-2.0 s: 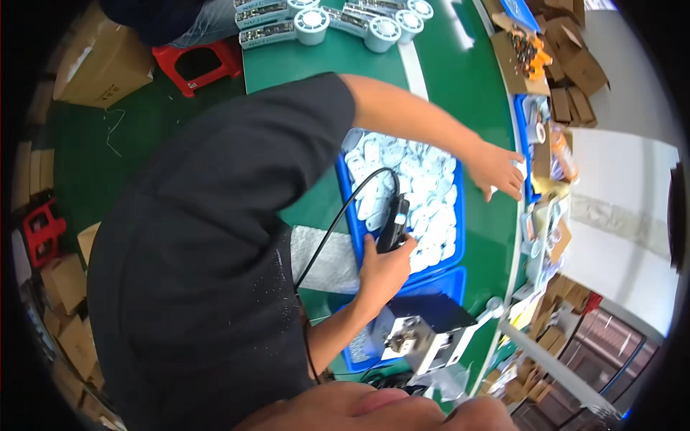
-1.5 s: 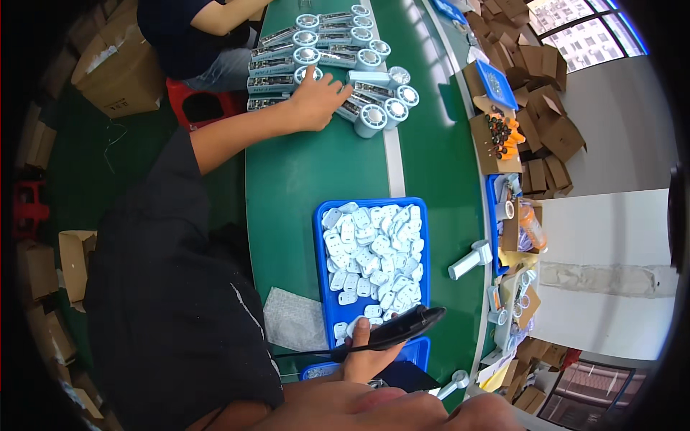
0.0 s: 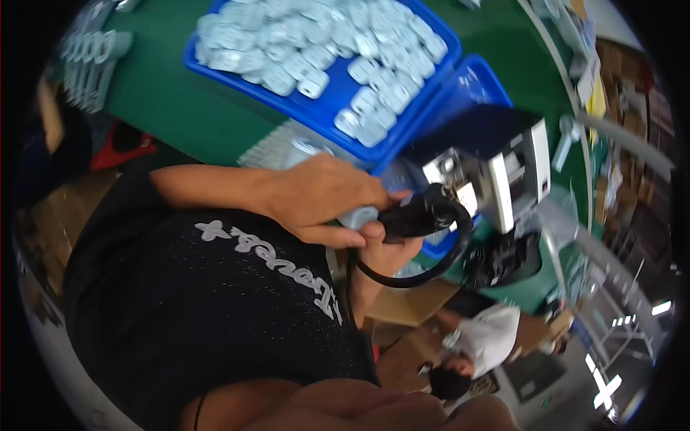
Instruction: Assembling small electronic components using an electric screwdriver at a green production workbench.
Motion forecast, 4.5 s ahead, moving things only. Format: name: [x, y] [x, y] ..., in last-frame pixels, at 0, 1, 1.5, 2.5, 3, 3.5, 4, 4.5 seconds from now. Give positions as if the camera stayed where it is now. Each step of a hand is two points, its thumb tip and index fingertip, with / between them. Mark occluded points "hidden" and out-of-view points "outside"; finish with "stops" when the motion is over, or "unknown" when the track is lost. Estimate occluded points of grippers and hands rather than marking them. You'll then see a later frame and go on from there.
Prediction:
black corded electric screwdriver: [415, 215] [426, 304] [484, 314] [420, 322] [423, 326] [419, 331] [418, 336] [474, 287]
light blue handheld fan: [329, 183] [331, 196] [331, 198] [336, 204] [336, 198] [330, 206] stops
small pale blue end cap: [360, 218] [357, 234] [347, 231] [351, 239] [354, 245] [357, 251] [357, 248] [355, 242]
left hand: [348, 253]/[375, 209] [336, 263]/[376, 217] [330, 267]/[370, 217] [328, 269]/[373, 225] [357, 271]/[383, 228] [364, 265]/[382, 230] [359, 266]/[383, 224] [343, 272]/[376, 223]
right hand: [363, 219]/[406, 195] [484, 391]/[490, 365] [489, 395]/[535, 307] outside/[470, 389] outside/[472, 385] [444, 427]/[459, 381] [447, 412]/[464, 378] [497, 354]/[506, 313]

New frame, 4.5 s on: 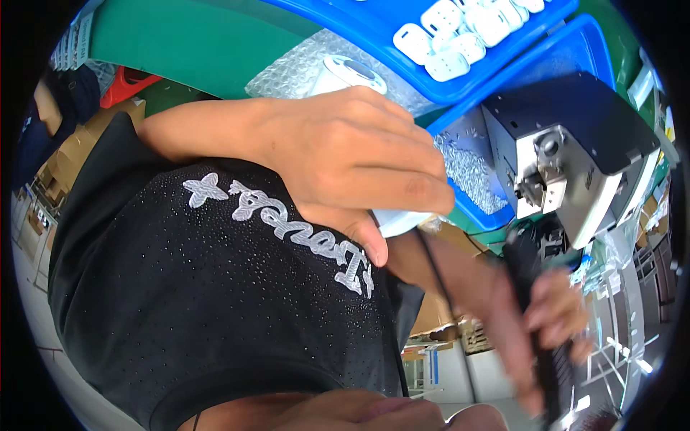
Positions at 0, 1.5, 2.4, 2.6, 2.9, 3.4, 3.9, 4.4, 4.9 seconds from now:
black corded electric screwdriver: [539, 318] [450, 347] [472, 354] [471, 345] [462, 336] [456, 318] outside outside outside
small pale blue end cap: [403, 223] [407, 239] [419, 228] [418, 227] [415, 237] [417, 215] hidden hidden hidden
left hand: [378, 270]/[438, 195] [374, 272]/[441, 204] [399, 269]/[450, 198] [394, 264]/[455, 198] [397, 271]/[446, 204] [395, 259]/[444, 192] unknown
right hand: [524, 416]/[556, 370] outside [486, 427]/[484, 420] [486, 427]/[483, 418] [499, 422]/[499, 415] [476, 419]/[472, 421] [410, 0]/outside outside outside

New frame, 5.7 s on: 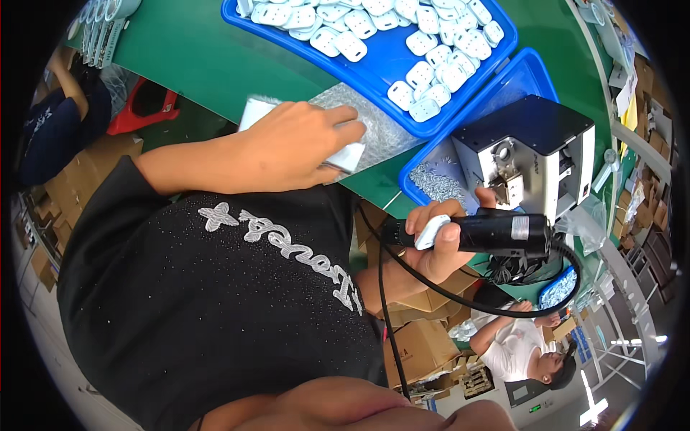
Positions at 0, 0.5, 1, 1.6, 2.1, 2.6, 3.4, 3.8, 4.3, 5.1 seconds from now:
black corded electric screwdriver: [480, 234] [415, 163] [438, 202] [514, 308] [524, 314] [525, 251] [470, 210] [476, 193] [485, 216] [498, 299]
light blue handheld fan: [300, 135] [271, 135] [342, 167] [413, 188] [418, 193] [420, 184] [402, 169] [394, 165] [407, 180] [416, 184]
small pale blue end cap: [431, 232] [364, 175] [386, 213] [516, 357] [504, 104] [504, 104] [558, 93] [427, 162] [429, 199] [438, 208]
left hand: [333, 169]/[350, 133] [293, 168]/[337, 142] [352, 216]/[383, 160] [415, 230]/[439, 191] [423, 239]/[444, 193] [415, 237]/[462, 168] [544, 90]/[549, 83] [419, 189]/[442, 158] [428, 219]/[448, 191] [419, 260]/[459, 199]
right hand: [453, 228]/[478, 183] [374, 167]/[401, 127] [398, 206]/[422, 154] [503, 356]/[559, 295] [515, 409]/[586, 332] [440, 243]/[513, 204] [418, 217]/[456, 181] [432, 217]/[461, 174] [472, 226]/[480, 182] [522, 398]/[518, 384]

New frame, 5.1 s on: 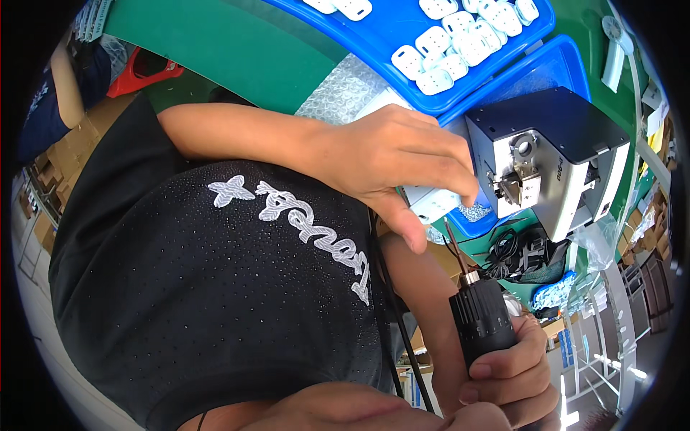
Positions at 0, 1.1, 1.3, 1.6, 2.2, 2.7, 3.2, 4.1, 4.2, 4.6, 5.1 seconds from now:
black corded electric screwdriver: [485, 329] [529, 329] [487, 339] [488, 312] [499, 305] [499, 322] [500, 312] [566, 98] outside outside outside
small pale blue end cap: [437, 207] [439, 217] [444, 214] [447, 217] [455, 209] [446, 213] [442, 217] hidden hidden hidden hidden
left hand: [405, 264]/[465, 196] [403, 252]/[462, 193] [404, 253]/[464, 191] [407, 258]/[465, 196] [415, 253]/[468, 194] [409, 248]/[468, 192] [404, 252]/[464, 194] unknown
right hand: outside/[482, 426] [514, 426]/[577, 347] outside/[531, 423] [521, 423]/[510, 406] [504, 430]/[526, 395] [525, 425]/[532, 399] [532, 420]/[541, 400] [506, 61]/[580, 85] [428, 5]/outside outside outside

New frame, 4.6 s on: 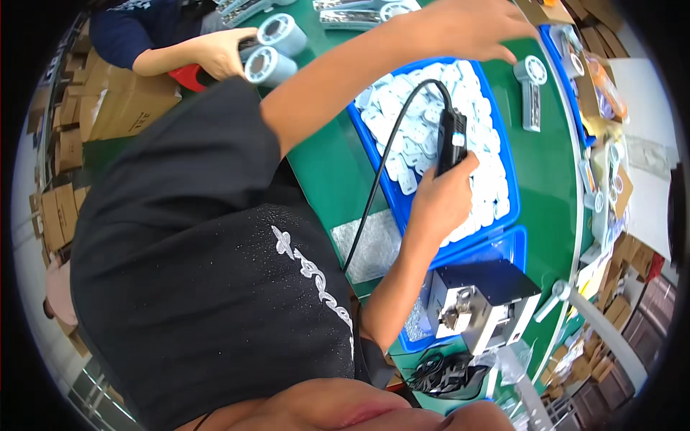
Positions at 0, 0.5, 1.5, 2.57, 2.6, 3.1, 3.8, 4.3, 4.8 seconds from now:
black corded electric screwdriver: [451, 145] [491, 215] [445, 318] [425, 374] [426, 373] [437, 386] [435, 384] [434, 367] [471, 361]
light blue handheld fan: hidden [332, 65] [416, 303] [410, 298] [409, 297] [410, 295] [409, 293] [406, 286] [457, 223]
small pale blue end cap: hidden [446, 201] [408, 314] [405, 319] [406, 318] [406, 317] [406, 317] [404, 319] [479, 234]
left hand: [514, 61]/[532, 40] [367, 22]/[373, 5] [385, 328]/[419, 304] [388, 325]/[415, 312] [388, 326]/[415, 313] [387, 329]/[417, 311] [385, 328]/[415, 308] [387, 329]/[414, 313] [462, 209]/[492, 219]
right hand: [437, 172]/[468, 164] [456, 186]/[496, 184] [420, 315]/[451, 312] outside/[479, 430] outside/[481, 424] outside/[489, 418] outside [464, 427]/[457, 422] [485, 372]/[518, 345]

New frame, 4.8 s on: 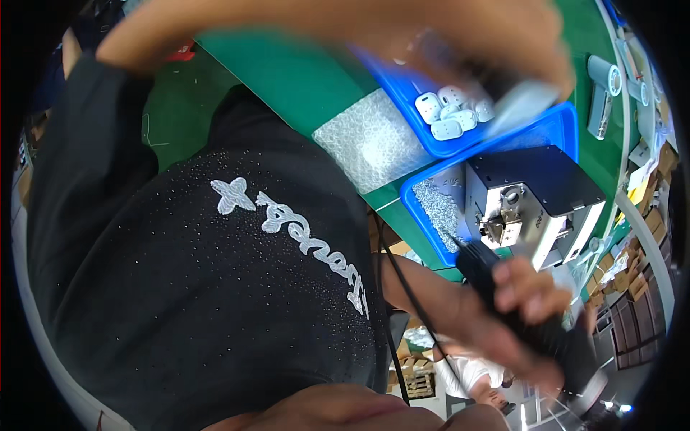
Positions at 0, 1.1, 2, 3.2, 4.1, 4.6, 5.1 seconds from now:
black corded electric screwdriver: [528, 321] [529, 86] [505, 358] [534, 313] [456, 347] [518, 331] [455, 331]
light blue handheld fan: hidden outside [402, 210] [399, 207] stops
small pale blue end cap: hidden [444, 83] [411, 234] [417, 236] [417, 247] [417, 241] [422, 241]
right hand: [545, 352]/[590, 293] [466, 50]/[529, 40] [471, 418]/[554, 355] [513, 397]/[568, 317] outside/[522, 406] [506, 412]/[560, 333] outside

